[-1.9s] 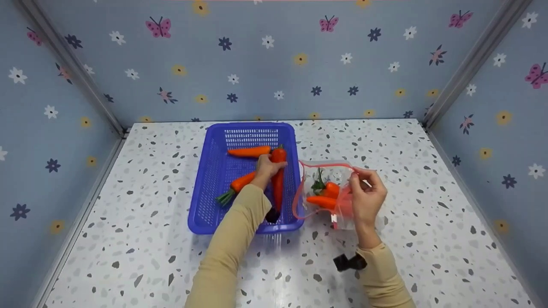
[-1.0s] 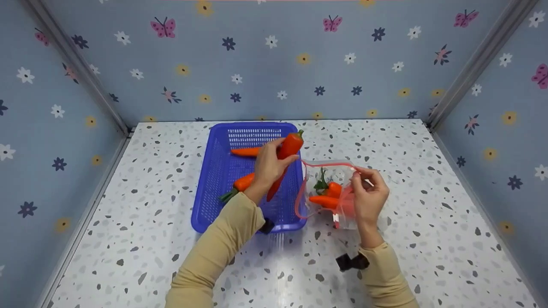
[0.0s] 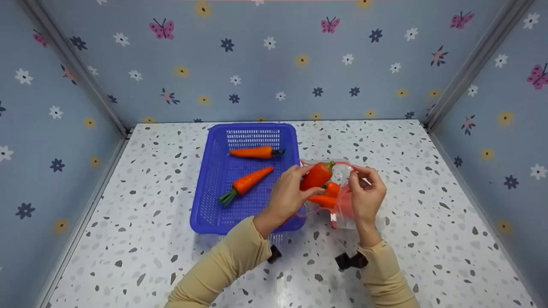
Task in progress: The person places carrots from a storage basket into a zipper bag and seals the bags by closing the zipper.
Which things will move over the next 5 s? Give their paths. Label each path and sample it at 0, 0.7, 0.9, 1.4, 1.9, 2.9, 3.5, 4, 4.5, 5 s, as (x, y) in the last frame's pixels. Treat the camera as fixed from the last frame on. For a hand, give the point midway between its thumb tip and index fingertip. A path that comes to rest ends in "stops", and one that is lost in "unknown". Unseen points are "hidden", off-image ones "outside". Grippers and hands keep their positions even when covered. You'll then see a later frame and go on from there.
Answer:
long red-orange carrot with short stem: (304, 185) (320, 192) (324, 195) (324, 201) (320, 204) stops
left hand: (313, 174) (321, 187) (323, 190) (326, 184) (301, 172) (263, 158) (249, 163) (242, 176) (240, 182) (243, 175)
right hand: (347, 166) (348, 165) (348, 165) (349, 164) (351, 161) (355, 159) stops

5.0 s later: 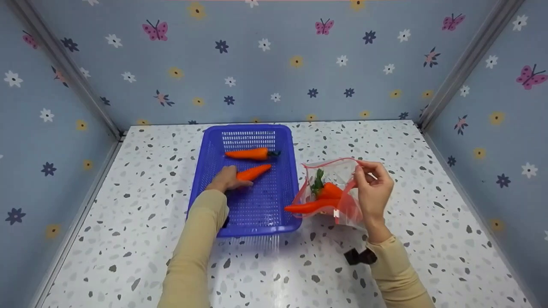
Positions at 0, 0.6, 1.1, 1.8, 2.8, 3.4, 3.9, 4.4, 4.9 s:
orange carrot with green stalks: (248, 175) (252, 159) (260, 158) (278, 176) (306, 193) (317, 186) (327, 183) (334, 194) (340, 197)
left hand: (239, 177) (244, 159) (249, 159) (267, 178) (295, 198) (307, 192) (315, 185) (325, 172) (319, 159)

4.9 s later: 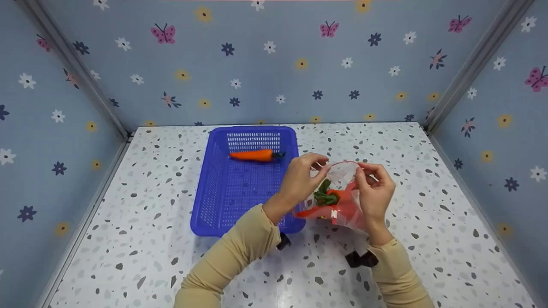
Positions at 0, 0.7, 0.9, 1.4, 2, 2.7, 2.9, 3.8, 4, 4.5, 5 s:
orange carrot with broad green leaves: (256, 156) (256, 156) (256, 156) (256, 156) (256, 156) (259, 154) (260, 155) (266, 160) (268, 158) (272, 155) (283, 160)
left hand: (323, 160) (301, 141) (290, 137) (268, 140) (256, 151) (254, 155) (252, 156) (255, 162) (256, 159) (263, 159) (275, 162)

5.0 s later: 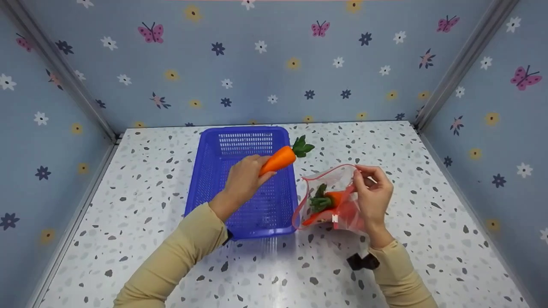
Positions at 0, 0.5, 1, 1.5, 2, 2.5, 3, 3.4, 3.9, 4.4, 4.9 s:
orange carrot with broad green leaves: (276, 162) (284, 178) (299, 192) (312, 199) (323, 197) (336, 202) (339, 201) (338, 203) (342, 205) (341, 204) (348, 197)
left hand: (268, 163) (276, 179) (289, 193) (304, 199) (317, 196) (323, 188) (318, 186) (305, 181) (301, 182) (301, 185) (299, 167)

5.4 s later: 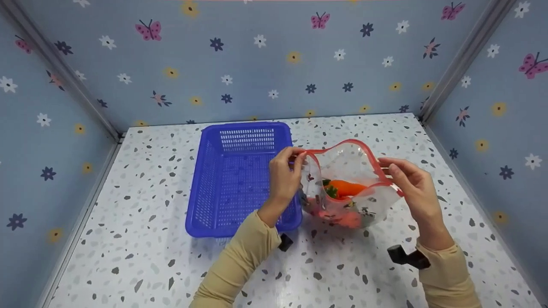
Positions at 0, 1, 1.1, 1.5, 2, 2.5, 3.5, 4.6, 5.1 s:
clear zipper bag with red seal: (346, 188) (342, 184) (342, 185) (340, 187) (342, 189) (333, 186) (332, 189) (358, 199) (362, 197)
left hand: (299, 148) (291, 141) (289, 141) (288, 142) (341, 158) (384, 174) (383, 176) (331, 167) (302, 163)
right hand: (379, 160) (386, 173) (385, 173) (383, 175) (383, 177) (382, 181) (384, 177) (406, 156) (426, 154)

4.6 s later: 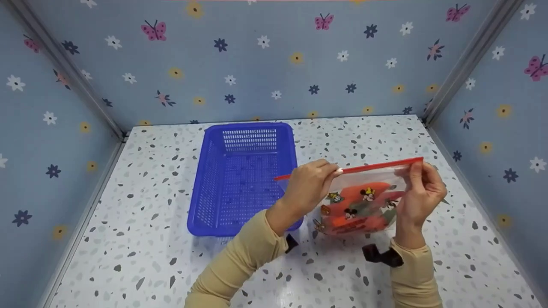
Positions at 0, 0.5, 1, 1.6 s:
left hand: (333, 168) (304, 163) (297, 162) unknown
right hand: (408, 158) (429, 156) (420, 158) unknown

